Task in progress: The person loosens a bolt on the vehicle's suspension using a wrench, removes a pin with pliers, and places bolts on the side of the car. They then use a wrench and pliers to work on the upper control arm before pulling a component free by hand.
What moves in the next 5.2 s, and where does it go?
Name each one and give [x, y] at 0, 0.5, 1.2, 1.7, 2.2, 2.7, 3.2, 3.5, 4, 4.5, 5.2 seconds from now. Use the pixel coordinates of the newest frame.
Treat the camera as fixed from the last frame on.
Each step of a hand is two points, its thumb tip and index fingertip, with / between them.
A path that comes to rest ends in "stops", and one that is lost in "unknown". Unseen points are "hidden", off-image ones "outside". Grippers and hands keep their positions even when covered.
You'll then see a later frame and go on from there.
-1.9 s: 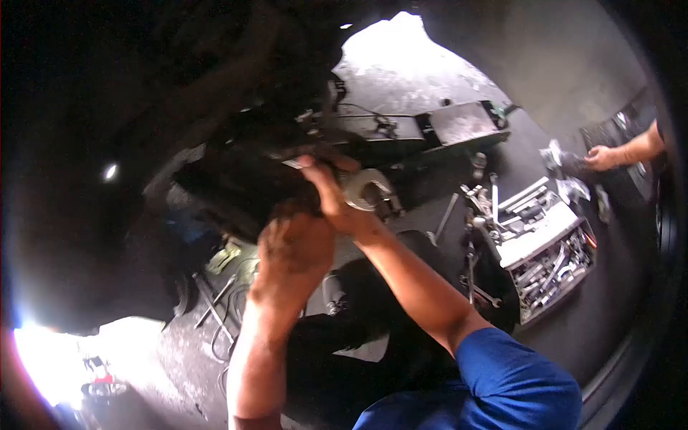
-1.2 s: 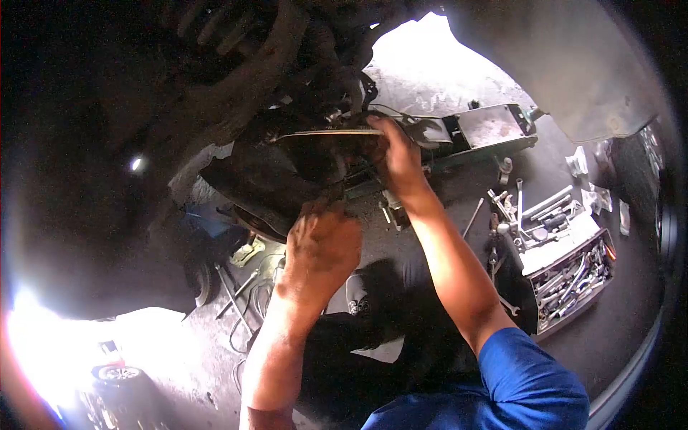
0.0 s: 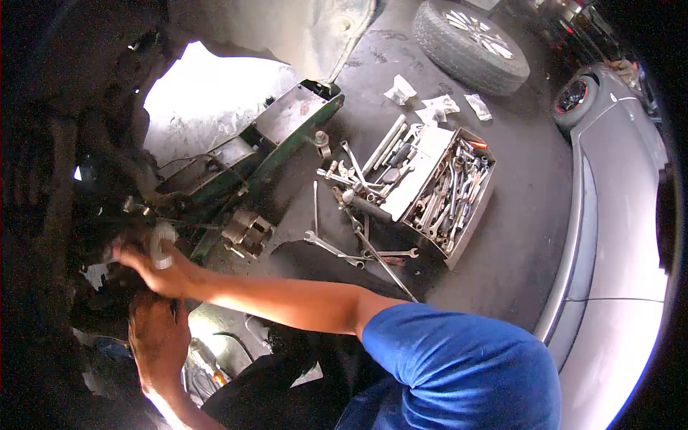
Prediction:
large silver combination wrench: [134, 249] [121, 197] [148, 261] [146, 260] [135, 259] [121, 257] [109, 260] [106, 218] [106, 193] [113, 230] [321, 247]
wheel hub and steering knuckle with dust shield: [116, 301] [108, 311] [109, 315] [99, 324] [108, 322] [127, 328] [127, 325] [125, 323] [126, 332] [126, 332] [135, 309]
left hand: [176, 307]/[168, 300] [170, 303]/[158, 289] [164, 313]/[159, 298] [146, 316]/[128, 305] [153, 312]/[145, 300] [161, 305]/[163, 302] [161, 312]/[163, 304] [169, 310]/[162, 296] [163, 305]/[161, 307] [162, 294]/[156, 295] [74, 326]/[84, 303]
right hand: [127, 263]/[116, 252] [125, 164]/[119, 174] [114, 285]/[107, 274] [123, 269]/[115, 268] [103, 295]/[94, 283] [131, 298]/[128, 284] [121, 290]/[122, 268] [118, 240]/[122, 208] [115, 197]/[113, 176] [129, 242]/[137, 215] [337, 257]/[347, 251]

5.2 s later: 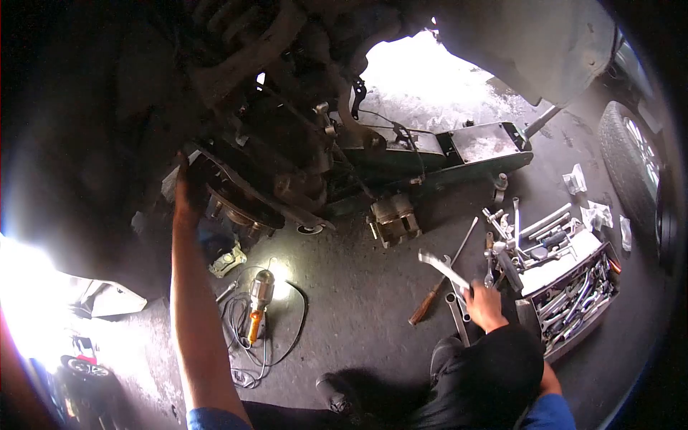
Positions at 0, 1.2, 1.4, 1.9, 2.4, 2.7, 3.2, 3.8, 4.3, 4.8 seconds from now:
large silver combination wrench: [451, 275] [447, 312] stops
wheel hub and steering knuckle with dust shield: [253, 193] [254, 191] [256, 191] [287, 172] [311, 159] [319, 154] [314, 162] stops
left hand: [179, 152]/[206, 150] [198, 173]/[226, 145] [197, 153]/[225, 146] [203, 157]/[248, 160] [261, 136]/[277, 143] [280, 133]/[286, 130] [208, 195]/[216, 184] [282, 215]/[301, 213] [356, 176]/[358, 169] [342, 176]/[346, 169]
right hand: [466, 290]/[476, 291] [383, 139]/[389, 124] [385, 138]/[392, 125] [407, 126]/[410, 113] [406, 125]/[413, 113] [404, 126]/[409, 114] [403, 125]/[404, 114] [395, 129]/[406, 124] [362, 269]/[398, 252] [363, 290]/[385, 270]

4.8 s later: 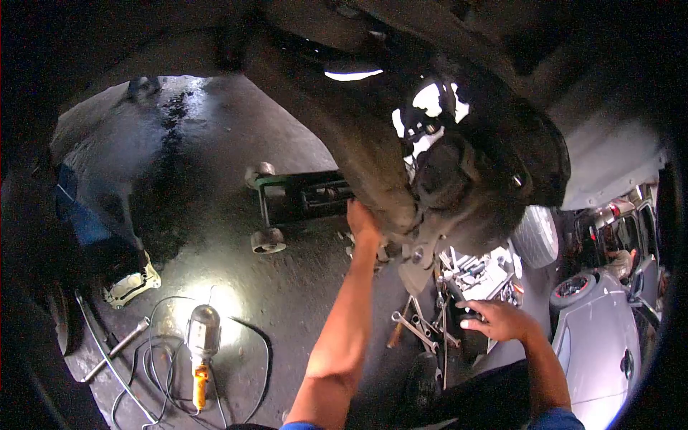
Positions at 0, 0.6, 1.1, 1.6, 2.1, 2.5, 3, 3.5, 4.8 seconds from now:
large silver combination wrench: [415, 332] [415, 332] [411, 328] [425, 309] [414, 309] [382, 317] [380, 180] [438, 251] [408, 231]
left hand: [364, 196]/[364, 189] [337, 217]/[329, 222] [334, 221]/[331, 223] [333, 218]/[332, 218] [321, 216]/[319, 214] [196, 219]/[199, 199] [208, 220]/[279, 173] [238, 327]/[382, 169] [421, 414]/[486, 330]
right hand: [466, 325]/[463, 305] [434, 325]/[438, 323] [423, 338]/[429, 327] [429, 317]/[434, 313] [416, 320]/[417, 325] [411, 349]/[392, 359] [417, 170]/[384, 165] [504, 210]/[496, 223] [452, 313]/[453, 315]

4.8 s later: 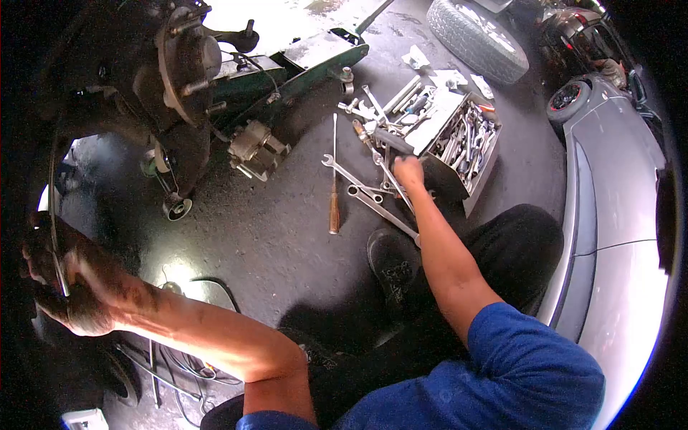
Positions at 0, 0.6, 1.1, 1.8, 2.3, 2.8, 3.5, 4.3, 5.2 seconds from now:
large silver combination wrench: [54, 210] [57, 222] [40, 211] [41, 205] [46, 196] [58, 209] [53, 182] [74, 137] [61, 211]
long silver combination wrench: [384, 214] [377, 203] [252, 239] [101, 303] [90, 317] [80, 348] [90, 363] [142, 389] [130, 310]
left hand: [37, 298]/[23, 263] [51, 293]/[44, 278] [33, 268]/[45, 228] [22, 233]/[58, 222] [40, 227]/[70, 237] [64, 227]/[88, 258] [45, 173]/[73, 200] [70, 132]/[91, 172] [52, 182]/[65, 174]
right hand: [387, 166]/[393, 167] [371, 209]/[378, 195] [242, 241]/[244, 234] [107, 315]/[94, 280] [87, 293]/[70, 290] [90, 358]/[74, 375] [106, 429]/[104, 426] outside [153, 361]/[177, 379]

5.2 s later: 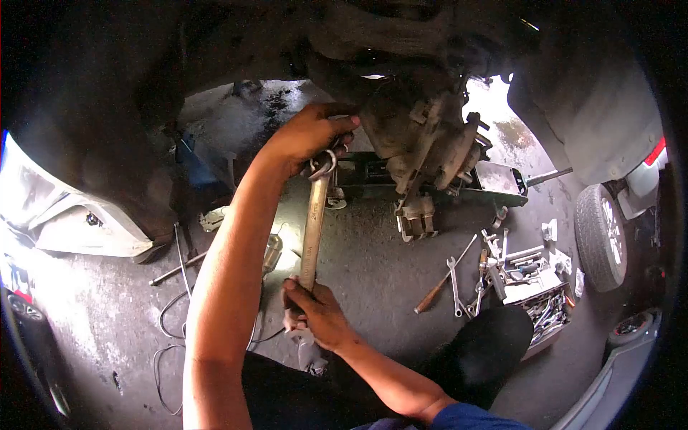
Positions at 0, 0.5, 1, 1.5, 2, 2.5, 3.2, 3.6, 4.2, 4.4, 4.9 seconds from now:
large silver combination wrench: [337, 140] [315, 121] [334, 114] [337, 103] [350, 106] [345, 106] [351, 114] [342, 126] [349, 115] [354, 108] [363, 108]
long silver combination wrench: [313, 239] [316, 273] [326, 281] [332, 277] [334, 275] [336, 277] [333, 270] [314, 238] [290, 177] [282, 183] [251, 207]
left hand: [359, 124]/[356, 124] [318, 132]/[318, 124] [330, 121]/[326, 108] [339, 109]/[333, 97] [346, 114]/[339, 110] [351, 112]/[340, 105] [358, 119]/[338, 122] [351, 101]/[328, 124] [348, 96]/[329, 116] [348, 116]/[324, 136] [322, 139]/[289, 165]
right hand: [291, 279]/[288, 303] [328, 288]/[335, 292] [330, 295]/[335, 306] [332, 296]/[334, 307] [334, 296]/[337, 307] [337, 298]/[338, 307] [334, 292]/[333, 299] [303, 265]/[289, 273] [250, 209]/[253, 195] [223, 241]/[218, 227] [238, 224]/[206, 250]

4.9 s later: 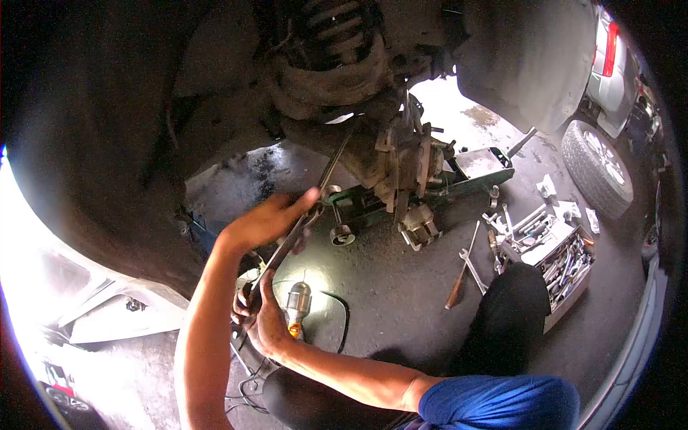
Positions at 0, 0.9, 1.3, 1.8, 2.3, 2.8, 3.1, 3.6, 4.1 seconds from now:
large silver combination wrench: [334, 161] [341, 177] [372, 181] [358, 184] [348, 182] [333, 162] [338, 157] [330, 152] [319, 168]
long silver combination wrench: [277, 258] [302, 271] [341, 278] [345, 272] [366, 271] [376, 283] [377, 281] [375, 277] [304, 259]
left hand: [313, 194]/[296, 220] [294, 313]/[288, 329] [331, 324]/[308, 326] [370, 149]/[361, 161] [351, 173]/[347, 173] [340, 164]/[332, 162] [343, 155]/[334, 155] [345, 152]/[327, 155] [323, 158]/[300, 182]
right hand: [272, 273]/[252, 299] [297, 292]/[258, 297] [350, 290]/[337, 332] [348, 291]/[339, 325] [364, 283]/[376, 296] [368, 291]/[378, 303] [370, 291]/[379, 305] [370, 292]/[374, 308] [305, 274]/[305, 297]

